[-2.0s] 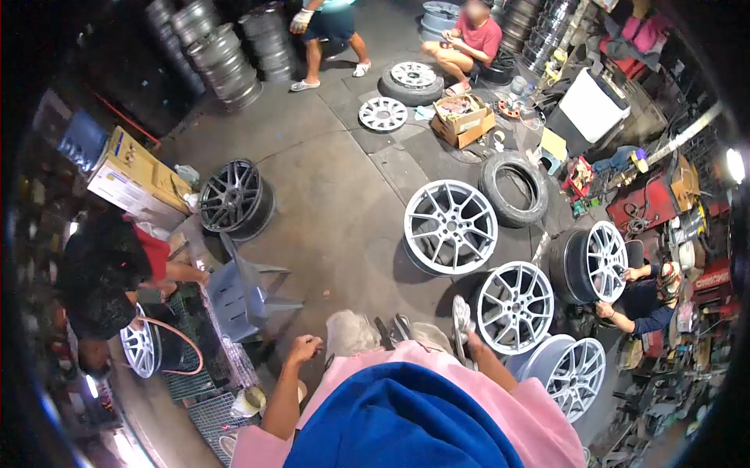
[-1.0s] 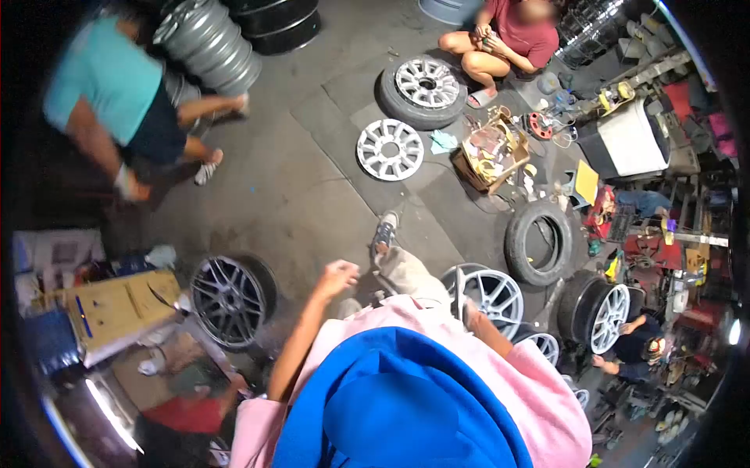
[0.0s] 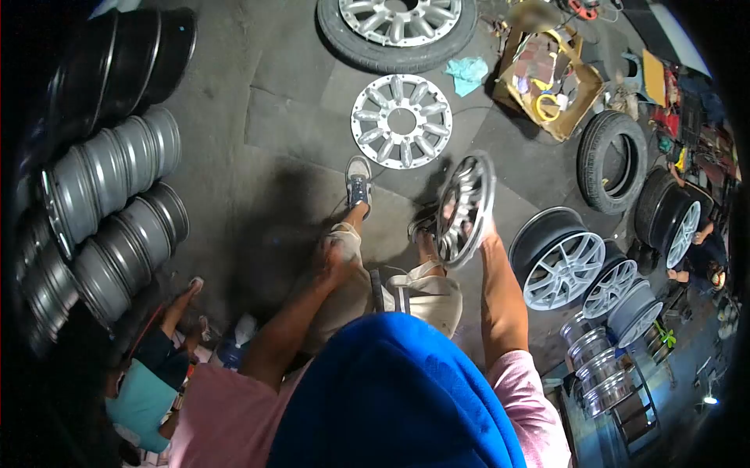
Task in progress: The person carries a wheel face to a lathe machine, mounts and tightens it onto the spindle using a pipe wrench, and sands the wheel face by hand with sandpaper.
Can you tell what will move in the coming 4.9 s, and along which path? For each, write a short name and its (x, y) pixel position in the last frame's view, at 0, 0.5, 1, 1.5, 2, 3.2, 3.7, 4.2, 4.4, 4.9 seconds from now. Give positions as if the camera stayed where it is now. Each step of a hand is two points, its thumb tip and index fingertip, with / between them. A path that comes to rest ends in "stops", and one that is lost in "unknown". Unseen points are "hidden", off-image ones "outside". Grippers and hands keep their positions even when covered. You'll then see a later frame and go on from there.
silver spoked wheel face: (465, 211) (504, 183) (497, 165) (497, 165) (497, 165) (497, 165) (497, 165) (497, 165) hidden hidden
silver spoked wheel face: (402, 121) (402, 121) (402, 121) (401, 122) (388, 150) (468, 365) (441, 403) (419, 430) (429, 441) (509, 409)
left hand: (358, 262)/(342, 243) (357, 242)/(347, 235) (355, 238)/(348, 230) (341, 241)/(336, 235) (339, 243)/(331, 235) (448, 313)/(440, 310) (589, 303)/(585, 300) (566, 337)/(562, 334) (565, 357)/(561, 355) (564, 392)/(562, 390)
right hand: (476, 196)/(459, 199) (511, 168)/(498, 165) (440, 171)/(448, 170) (412, 170)/(414, 163) (389, 166)/(395, 167) (455, 381)/(448, 375) (475, 395)/(462, 388) (489, 396)/(481, 388) (495, 407)/(487, 401) (510, 419)/(503, 415)

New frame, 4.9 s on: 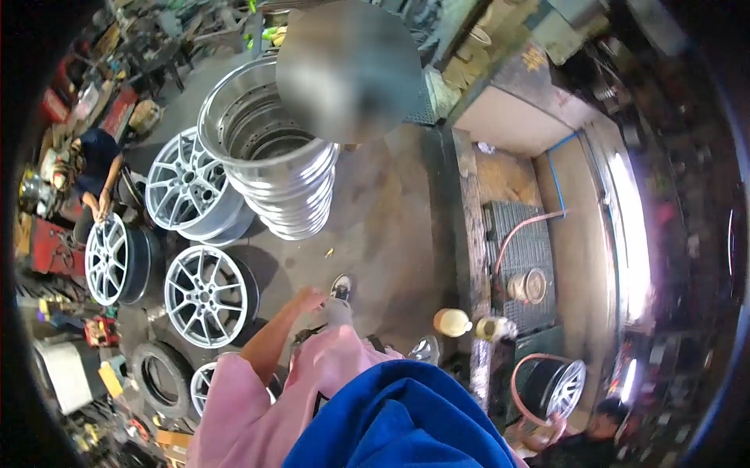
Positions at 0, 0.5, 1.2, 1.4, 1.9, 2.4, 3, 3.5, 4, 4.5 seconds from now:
silver spoked wheel face: (424, 351) (455, 234) (472, 116) (467, 93) (440, 50) (421, 23) outside outside outside outside
left hand: (326, 295)/(327, 300) (388, 176)/(389, 184) (407, 81)/(403, 86) (395, 60)/(392, 66) (387, 32)/(384, 38) outside/(371, 3) outside outside outside outside
right hand: (435, 359)/(435, 365) (475, 253)/(476, 265) (476, 109)/(478, 119) (470, 85)/(474, 94) (447, 52)/(451, 59) (425, 27)/(429, 32) outside outside outside outside

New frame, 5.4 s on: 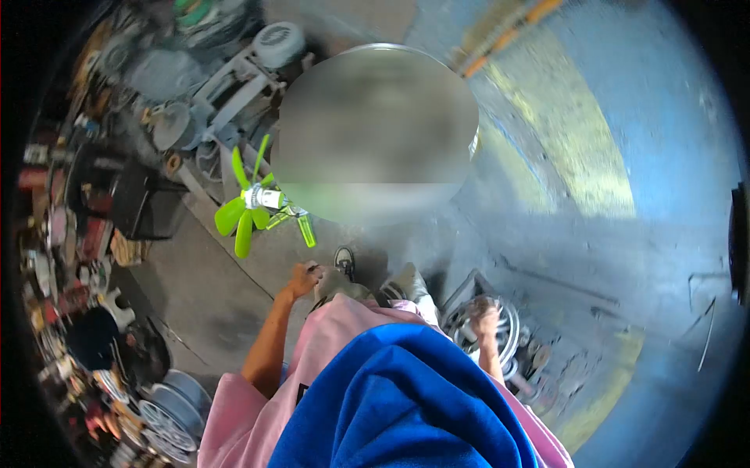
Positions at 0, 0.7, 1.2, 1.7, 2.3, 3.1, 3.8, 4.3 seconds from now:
silver spoked wheel face: (486, 333) (466, 364) (484, 372) (475, 346) stops
small steel spacer sleeve: (533, 345) (533, 345) (533, 345) (532, 346) (525, 338) (531, 348) (489, 280) (499, 289)
left hand: (320, 269)/(321, 271) (369, 321)/(372, 319) (472, 377)/(470, 373) (536, 353)/(540, 344) (530, 343)/(528, 336) (542, 356)/(536, 358) (542, 353)/(540, 339) (537, 353)/(535, 346)
right hand: (470, 307)/(478, 303) (401, 237)/(402, 230) (439, 285)/(434, 283) (487, 305)/(481, 302) (507, 312)/(501, 310) (541, 345)/(528, 362) (509, 288)/(482, 292) (521, 295)/(490, 300)

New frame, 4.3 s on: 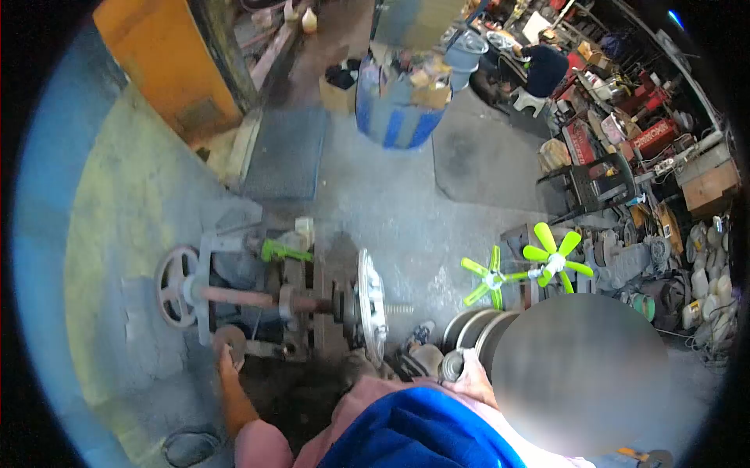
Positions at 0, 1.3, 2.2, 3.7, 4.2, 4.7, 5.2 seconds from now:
rusty brown disc washer: (230, 343) (433, 327) (389, 296) (372, 308) stops
small steel spacer sleeve: (452, 366) (464, 335) (458, 322) (416, 309) (412, 306) (404, 307) (388, 306)
left hand: (224, 342)/(228, 345) (441, 321)/(419, 317) (424, 300)/(396, 290) (376, 314)/(370, 314) (371, 311)/(367, 312) stops
right hand: (441, 383)/(458, 352) (453, 348)/(467, 325) (457, 329)/(453, 316) (424, 299)/(419, 301) (412, 316)/(418, 290) (415, 320)/(409, 292) (398, 325)/(394, 289)

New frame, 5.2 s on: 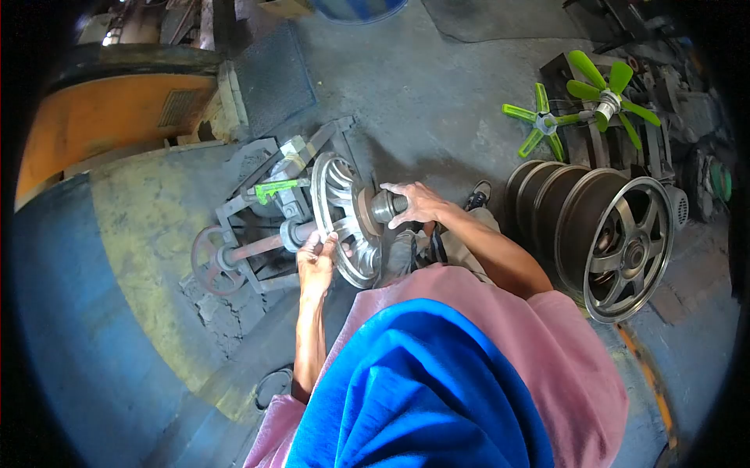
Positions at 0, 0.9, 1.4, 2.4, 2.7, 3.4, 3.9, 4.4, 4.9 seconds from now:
thick round metal bushing: (634, 254) (640, 246) (637, 250) (192, 436) outside outside stops
left hand: (335, 234)/(338, 234) (616, 291)/(612, 285) (673, 418)/(642, 404) outside outside outside outside outside/(636, 446) unknown
right hand: (394, 228)/(383, 184) (634, 250)/(655, 236) (629, 262)/(648, 245) (219, 441)/(169, 434) outside outside (610, 141)/(584, 91) (651, 226)/(649, 203) (638, 220)/(637, 197)

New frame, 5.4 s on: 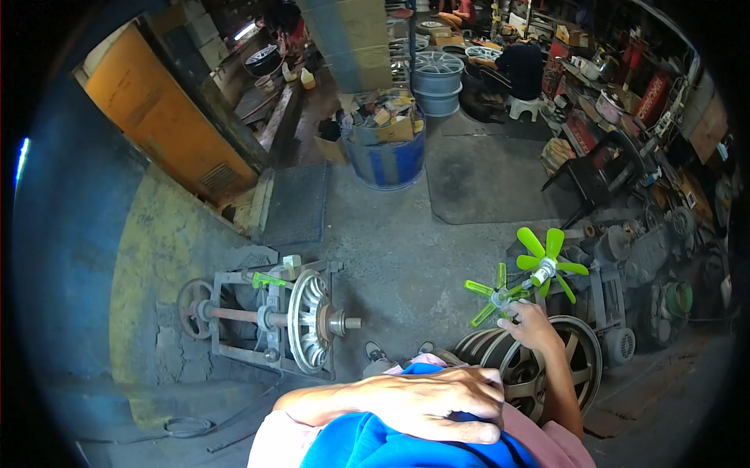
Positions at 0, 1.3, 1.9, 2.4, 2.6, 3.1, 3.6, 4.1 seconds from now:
left hand: (489, 443)/(499, 432) (519, 432)/(507, 432) (509, 431)/(480, 425) (497, 428)/(485, 427) (498, 424)/(481, 422) (528, 432)/(503, 430) (503, 416)/(477, 415) (478, 418)/(486, 418)
right hand: (501, 324)/(506, 313) (494, 326)/(499, 313) (493, 326)/(496, 313) (489, 326)/(492, 314) (489, 326)/(491, 313) (486, 325)/(488, 312) stops

